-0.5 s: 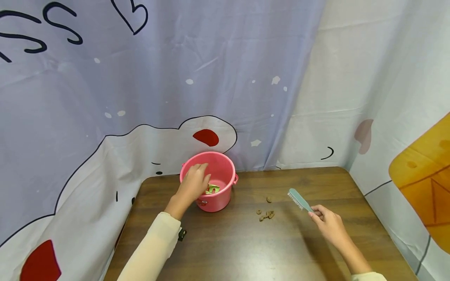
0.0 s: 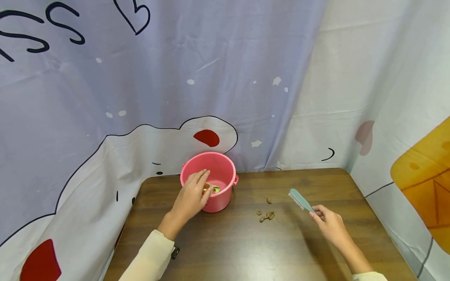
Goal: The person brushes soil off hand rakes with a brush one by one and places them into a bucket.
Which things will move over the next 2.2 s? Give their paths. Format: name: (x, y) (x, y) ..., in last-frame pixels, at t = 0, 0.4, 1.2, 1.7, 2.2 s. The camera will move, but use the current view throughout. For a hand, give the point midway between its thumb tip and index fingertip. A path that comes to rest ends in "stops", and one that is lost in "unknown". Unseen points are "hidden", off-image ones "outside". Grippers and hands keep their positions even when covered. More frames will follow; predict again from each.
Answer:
light blue scrub brush: (302, 202) (305, 204) (302, 208) (301, 215) (303, 222)
left hand: (211, 180) (215, 196) (227, 222) (228, 227) (226, 227)
right hand: (309, 211) (310, 212) (306, 216) (304, 224) (307, 231)

